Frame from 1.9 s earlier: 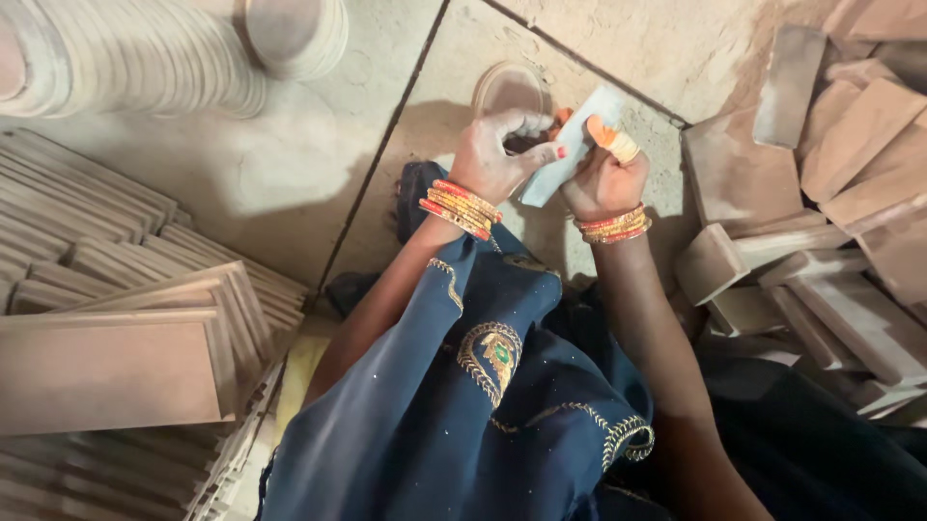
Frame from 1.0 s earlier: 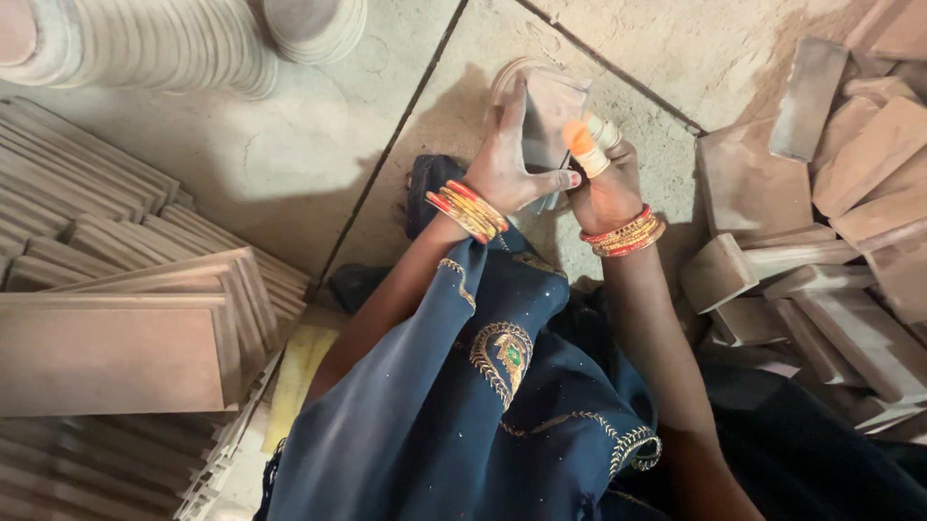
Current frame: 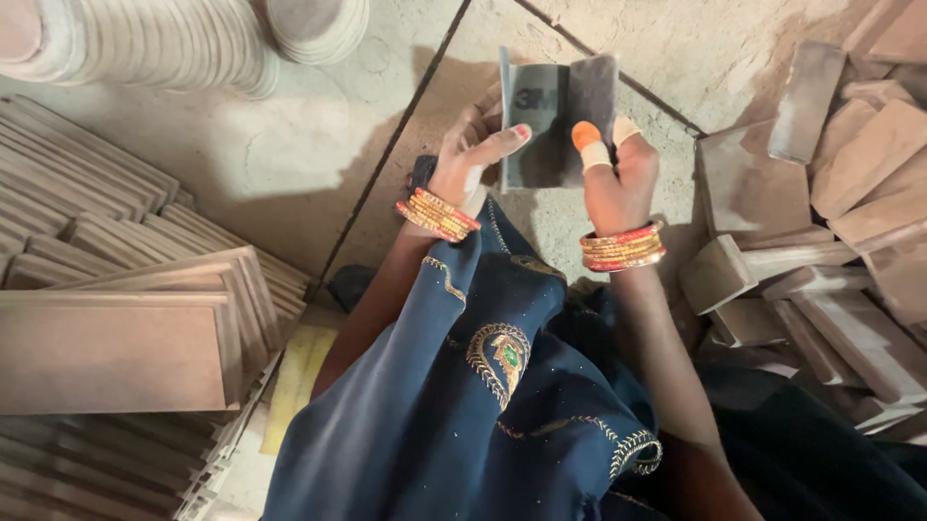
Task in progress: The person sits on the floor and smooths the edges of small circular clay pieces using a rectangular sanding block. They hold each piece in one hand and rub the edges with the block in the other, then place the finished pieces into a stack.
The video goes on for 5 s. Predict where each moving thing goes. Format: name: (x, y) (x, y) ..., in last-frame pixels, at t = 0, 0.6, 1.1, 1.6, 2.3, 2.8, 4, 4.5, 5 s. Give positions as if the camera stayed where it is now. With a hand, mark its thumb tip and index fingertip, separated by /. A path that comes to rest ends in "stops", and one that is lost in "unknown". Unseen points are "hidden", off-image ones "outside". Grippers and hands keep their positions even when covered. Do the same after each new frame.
folded gray sandpaper: (558, 123) (441, 135) (416, 170) (420, 181) (404, 183) (553, 167) (567, 181) (560, 151) (559, 154)
small stack of round clay pieces: (508, 90) (508, 90) (508, 90) (508, 90) (508, 90) (504, 110) (501, 123) (505, 109) (502, 108)
left hand: (524, 132)/(523, 98) (447, 144)/(420, 109) (409, 140)/(382, 115) (406, 153)/(367, 123) (410, 157)/(410, 135) (471, 165)/(461, 100) (513, 190)/(514, 104) (503, 171)/(484, 93) (509, 155)/(487, 67)
right hand: (584, 126)/(593, 116) (461, 156)/(472, 123) (449, 182)/(452, 143) (455, 196)/(457, 165) (398, 200)/(422, 157) (534, 157)/(546, 158) (552, 182)/(583, 166) (555, 157)/(576, 137) (549, 166)/(565, 150)

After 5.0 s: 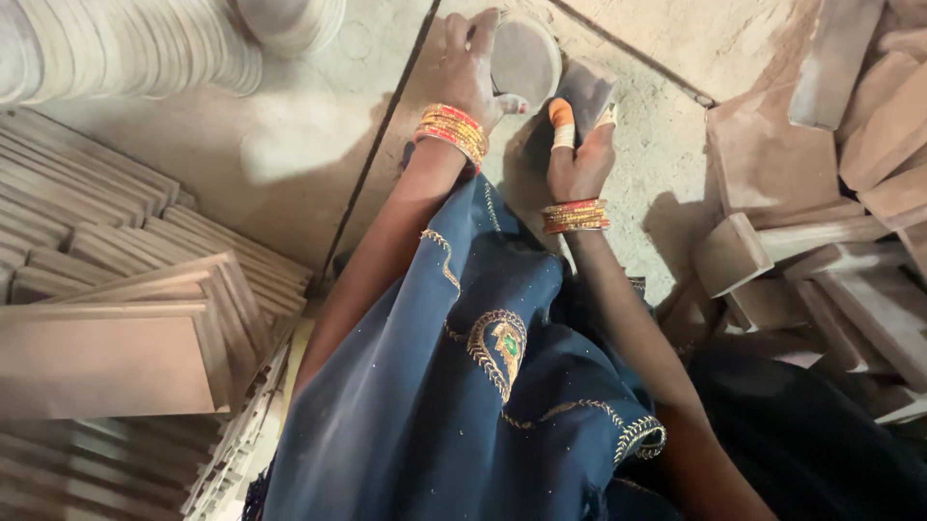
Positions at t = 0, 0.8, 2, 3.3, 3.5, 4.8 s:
folded gray sandpaper: (579, 104) (570, 126) (575, 57) (595, 96) (588, 67) (605, 97)
small stack of round clay pieces: (521, 64) (543, 80) (565, 123) (566, 112) (570, 121) (556, 160)
left hand: (524, 108)/(496, 4) (532, 114)/(501, 5) (545, 155)/(539, 60) (547, 162)/(512, 73) (543, 165)/(524, 72) (534, 186)/(510, 102)
right hand: (568, 118)/(586, 99) (547, 131)/(564, 140) (592, 74)/(610, 60) (598, 116)/(617, 89) (602, 93)/(618, 80) (599, 101)/(617, 83)

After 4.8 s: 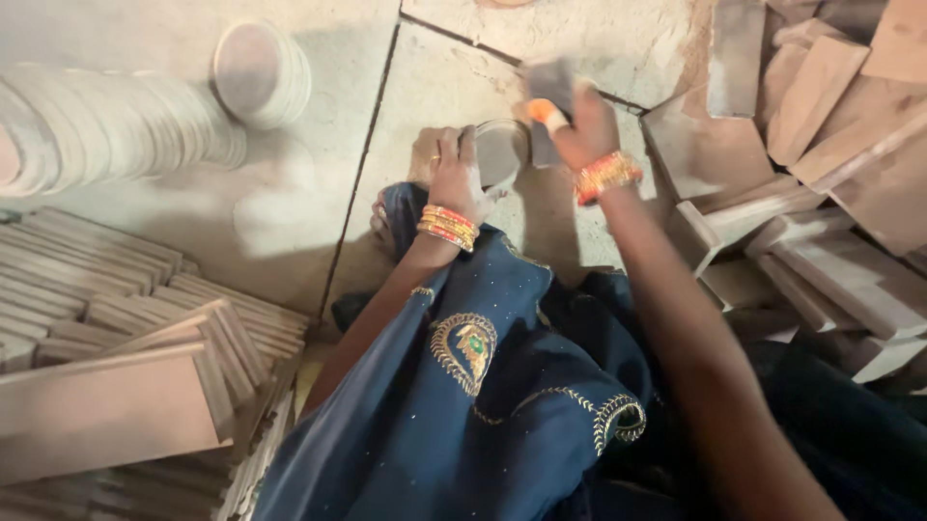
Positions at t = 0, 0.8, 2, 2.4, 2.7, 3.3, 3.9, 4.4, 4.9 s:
folded gray sandpaper: (547, 106) (549, 146) (548, 143) (535, 119) (517, 106) (548, 173) (554, 166) (550, 168) (545, 171)
small stack of round clay pieces: (497, 153) (499, 150) (505, 148) (503, 147) (505, 148) (497, 149) (491, 146) (493, 142) (486, 128)
left hand: (504, 194)/(468, 124) (501, 192)/(470, 118) (499, 179)/(491, 110) (496, 179)/(491, 112) (497, 182)/(489, 116) (493, 182)/(481, 114) (490, 174)/(479, 106) (498, 171)/(480, 105) (522, 157)/(513, 155)
right hand: (542, 109)/(556, 92) (538, 152)/(556, 146) (552, 157)/(560, 150) (552, 136)/(555, 116) (540, 123)/(547, 109) (531, 177)/(551, 161) (544, 166)/(544, 138) (545, 165)/(539, 137) (535, 173)/(532, 145)

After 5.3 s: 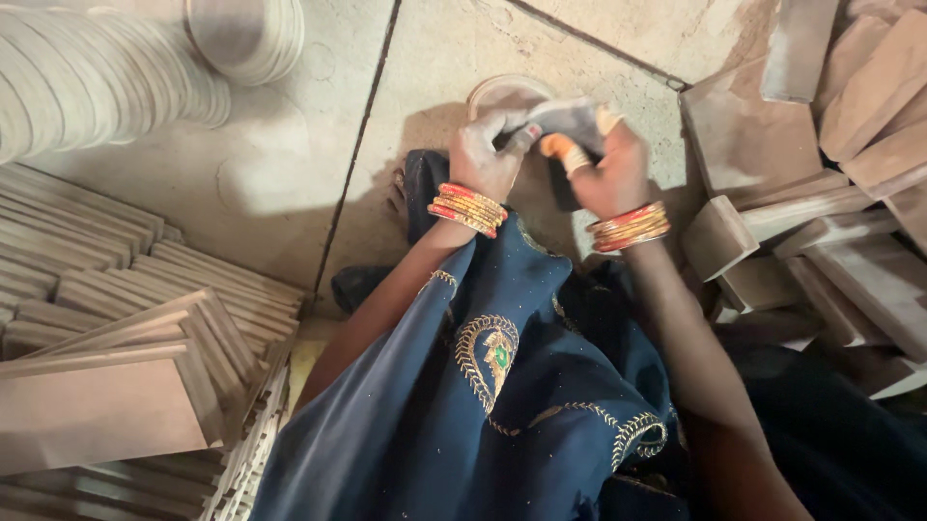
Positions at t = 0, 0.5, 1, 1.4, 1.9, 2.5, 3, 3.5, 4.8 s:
folded gray sandpaper: (566, 142) (588, 139) (524, 62) (575, 154) (573, 120) (578, 95) (565, 119) (568, 103) (550, 53)
small stack of round clay pieces: (510, 104) (516, 115) (521, 117) (517, 120) (512, 120) (509, 92) (515, 87) stops
left hand: (535, 130)/(520, 124) (520, 146)/(481, 82) (522, 147)/(486, 83) (519, 151)/(484, 89) (520, 149)/(482, 91) (511, 140)/(472, 87) (514, 137)/(483, 64) (510, 127)/(479, 63) (500, 138)/(507, 23)
right hand: (553, 138)/(567, 117) (576, 124)/(589, 105) (567, 81)/(560, 65) (578, 158)/(600, 137) (574, 123)/(594, 100) (578, 86)/(604, 79) (560, 139)/(584, 123) (566, 117)/(596, 88) (568, 64)/(581, 38)

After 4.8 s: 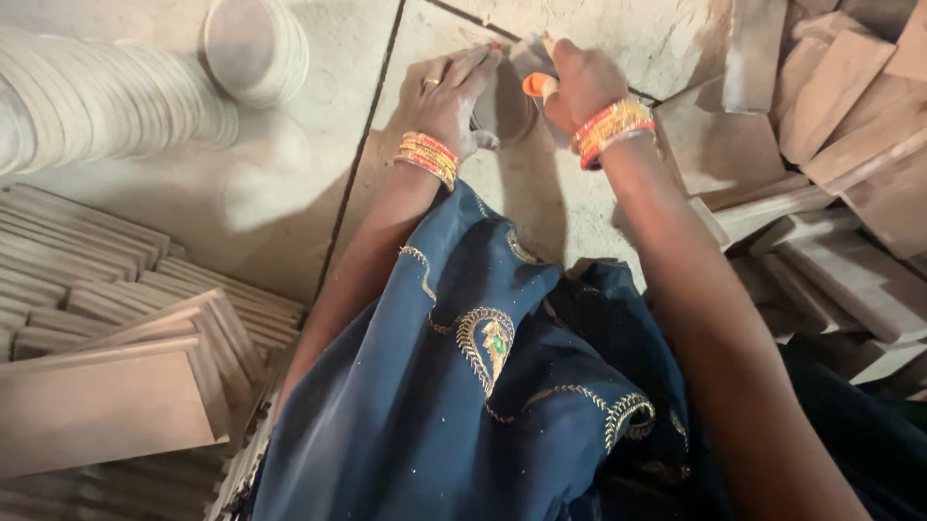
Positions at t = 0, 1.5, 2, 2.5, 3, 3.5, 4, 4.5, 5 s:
folded gray sandpaper: (535, 72) (546, 113) (550, 125) (553, 132) (556, 139) (553, 153) (553, 161) (557, 152) (552, 134)
small stack of round clay pieces: (503, 101) (493, 113) (493, 117) (493, 122) (500, 120) stops
left hand: (491, 150)/(494, 45) (494, 154)/(473, 66) (496, 153)/(465, 76) (499, 156)/(459, 97) (497, 163)/(470, 90) (494, 169)/(490, 74) (496, 167)/(481, 80) (498, 164)/(489, 69) (492, 165)/(482, 76)
right hand: (551, 81)/(561, 59) (551, 122)/(567, 108) (551, 127)/(568, 115) (549, 128)/(570, 121) (548, 139)/(571, 138) (546, 148)/(567, 137) (555, 160)/(572, 148) (550, 142)/(569, 142) (548, 123)/(569, 111)

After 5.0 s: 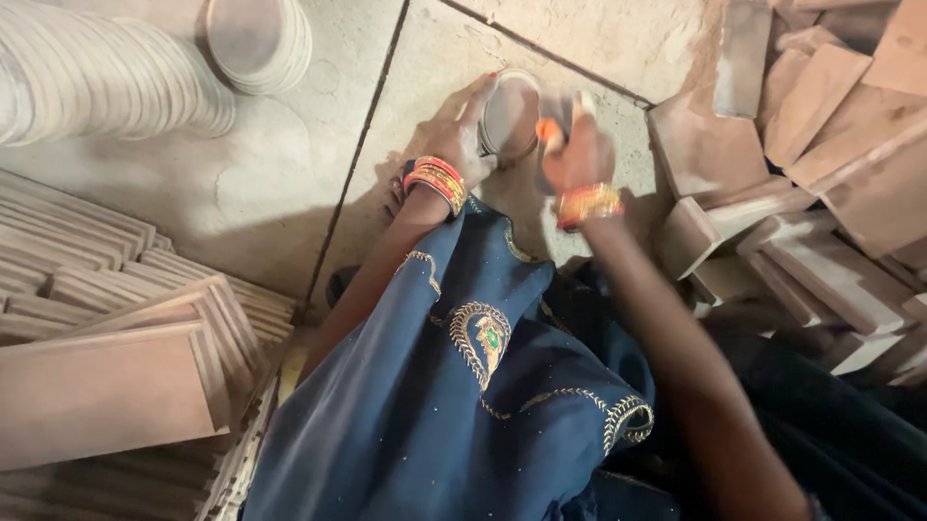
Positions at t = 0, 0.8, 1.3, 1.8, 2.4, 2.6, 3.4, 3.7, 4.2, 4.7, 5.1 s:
folded gray sandpaper: (555, 133) (548, 159) (540, 164) (551, 150) (558, 126) (550, 151) (546, 167) (587, 145) (594, 135) (564, 156) (507, 74)
small stack of round clay pieces: (510, 114) (509, 103) (508, 105) (507, 99) (510, 102) (510, 103) (517, 92) (531, 84) (471, 69) (441, 60) (475, 81)
left hand: (496, 162)/(490, 74) (508, 152)/(471, 68) (489, 148)/(521, 59) (489, 133)/(495, 52) (492, 141)/(481, 70) (498, 147)/(480, 79) (510, 127)/(488, 94) (543, 93)/(513, 87) (435, 68)/(447, 64) (379, 40)/outside (424, 45)/(474, 7)
right hand: (551, 123)/(572, 112) (539, 158)/(562, 163) (529, 157)/(567, 140) (538, 140)/(564, 139) (550, 116)/(580, 108) (534, 144)/(566, 139) (527, 166)/(554, 166) (570, 134)/(588, 105) (591, 123)/(577, 117) (557, 150)/(544, 135) (518, 101)/(507, 47)

